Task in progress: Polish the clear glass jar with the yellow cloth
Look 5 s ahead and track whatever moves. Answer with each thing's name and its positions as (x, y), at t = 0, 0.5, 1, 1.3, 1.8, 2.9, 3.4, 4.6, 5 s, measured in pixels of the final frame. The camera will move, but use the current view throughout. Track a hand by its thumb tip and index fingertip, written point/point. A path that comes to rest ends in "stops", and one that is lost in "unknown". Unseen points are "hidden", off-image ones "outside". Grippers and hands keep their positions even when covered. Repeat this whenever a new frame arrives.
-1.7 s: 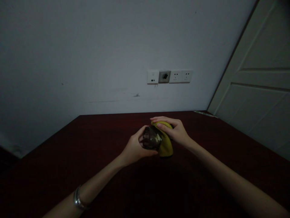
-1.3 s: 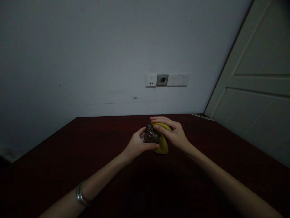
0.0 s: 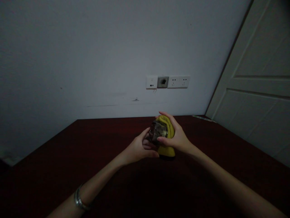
clear glass jar: (158, 133) (154, 139) (151, 140) (150, 140) (149, 138) (149, 138) (147, 138) (148, 139) (150, 143)
yellow cloth: (167, 136) (164, 142) (162, 138) (163, 137) (161, 137) (161, 139) (160, 140) (160, 138) (163, 139)
left hand: (160, 158)/(155, 127) (159, 157)/(152, 127) (160, 157)/(148, 126) (160, 156)/(148, 127) (158, 152)/(146, 126) (157, 151)/(146, 126) (156, 151)/(145, 126) (158, 152)/(145, 125) (159, 157)/(148, 127)
right hand: (156, 141)/(160, 114) (160, 132)/(152, 118) (159, 128)/(153, 121) (159, 138)/(153, 128) (156, 134)/(152, 124) (155, 134)/(150, 126) (155, 133)/(150, 127) (156, 139)/(147, 135) (157, 136)/(149, 132)

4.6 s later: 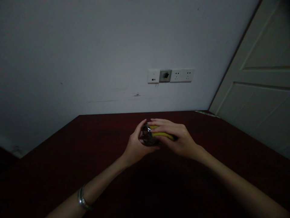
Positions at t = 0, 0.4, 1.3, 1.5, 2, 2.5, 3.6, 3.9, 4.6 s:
clear glass jar: (149, 135) (152, 139) (152, 139) (154, 141) (152, 138) (151, 137) (151, 135) (150, 137) (152, 138)
yellow cloth: (162, 134) (165, 135) (164, 137) (168, 139) (166, 139) (164, 137) (162, 135) (161, 136) (166, 138)
left hand: (160, 149)/(147, 121) (161, 154)/(150, 123) (160, 152)/(150, 124) (161, 155)/(151, 126) (161, 153)/(150, 125) (160, 151)/(149, 123) (159, 149)/(148, 122) (159, 149)/(148, 123) (160, 153)/(148, 124)
right hand: (158, 136)/(149, 132) (159, 132)/(151, 128) (159, 135)/(150, 132) (159, 134)/(152, 130) (159, 132)/(152, 127) (159, 133)/(151, 127) (157, 129)/(151, 123) (157, 135)/(148, 129) (157, 129)/(151, 123)

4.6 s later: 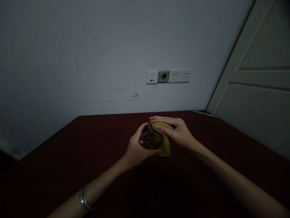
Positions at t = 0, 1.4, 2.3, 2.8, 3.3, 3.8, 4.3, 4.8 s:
clear glass jar: (151, 137) (149, 134) (152, 139) (154, 142) (145, 129) (148, 130) (155, 125) (150, 131)
yellow cloth: (164, 137) (162, 133) (164, 137) (167, 140) (157, 137) (159, 136) (164, 132) (159, 138)
left hand: (159, 151)/(148, 124) (156, 147)/(149, 125) (160, 151)/(150, 125) (161, 158)/(152, 127) (153, 138)/(145, 123) (155, 135)/(149, 125) (153, 144)/(140, 116) (156, 145)/(148, 124)
right hand: (156, 128)/(150, 122) (157, 135)/(150, 131) (156, 135)/(148, 132) (156, 131)/(151, 127) (152, 143)/(149, 120) (149, 142)/(150, 118) (155, 128)/(156, 113) (150, 134)/(152, 118)

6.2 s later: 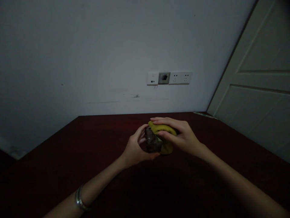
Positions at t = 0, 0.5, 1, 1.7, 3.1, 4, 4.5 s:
left hand: (160, 156)/(150, 125) (160, 157)/(151, 127) (158, 152)/(149, 125) (156, 153)/(149, 126) (159, 155)/(152, 126) (158, 161)/(151, 127) (158, 163)/(152, 127)
right hand: (159, 135)/(153, 124) (160, 130)/(154, 124) (158, 132)/(155, 129) (157, 134)/(153, 132) (155, 141)/(150, 138) (159, 133)/(157, 128) (159, 130)/(158, 127)

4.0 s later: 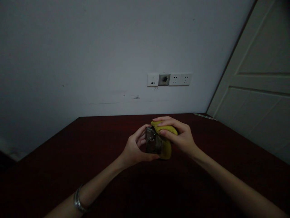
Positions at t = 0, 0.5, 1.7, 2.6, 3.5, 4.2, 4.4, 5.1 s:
yellow cloth: (166, 137) (166, 138) (160, 137) (166, 138) (163, 136) (160, 137) (163, 137) (156, 137)
left hand: (159, 160)/(152, 127) (158, 162)/(153, 127) (161, 157)/(154, 128) (161, 160)/(155, 127) (156, 154)/(149, 126) (156, 151)/(151, 128) (157, 151)/(151, 128) (158, 149)/(151, 129)
right hand: (160, 132)/(158, 128) (160, 130)/(159, 126) (159, 143)/(151, 141) (158, 135)/(152, 132) (158, 142)/(153, 138) (157, 141)/(150, 138) (158, 134)/(152, 131) (155, 142)/(146, 141)

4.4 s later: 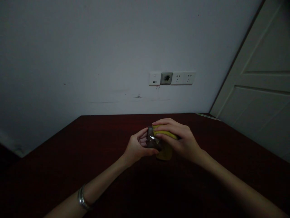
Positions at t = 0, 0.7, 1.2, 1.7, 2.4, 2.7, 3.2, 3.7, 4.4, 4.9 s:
yellow cloth: (165, 140) (158, 139) (157, 140) (164, 141) (165, 138) (165, 134) (164, 134) (166, 134) (161, 137) (164, 140)
left hand: (158, 154)/(152, 129) (159, 152)/(152, 130) (159, 153)/(150, 130) (160, 151)/(149, 128) (158, 148)/(147, 127) (159, 149)/(149, 128) (160, 149)/(149, 128) (158, 152)/(151, 129) (156, 140)/(156, 133) (155, 155)/(146, 120)
right hand: (159, 136)/(153, 133) (156, 144)/(146, 143) (157, 144)/(149, 143) (163, 132)/(154, 126) (160, 133)/(154, 126) (161, 143)/(154, 136) (159, 143)/(153, 140) (162, 130)/(156, 125) (153, 153)/(151, 124) (153, 146)/(155, 115)

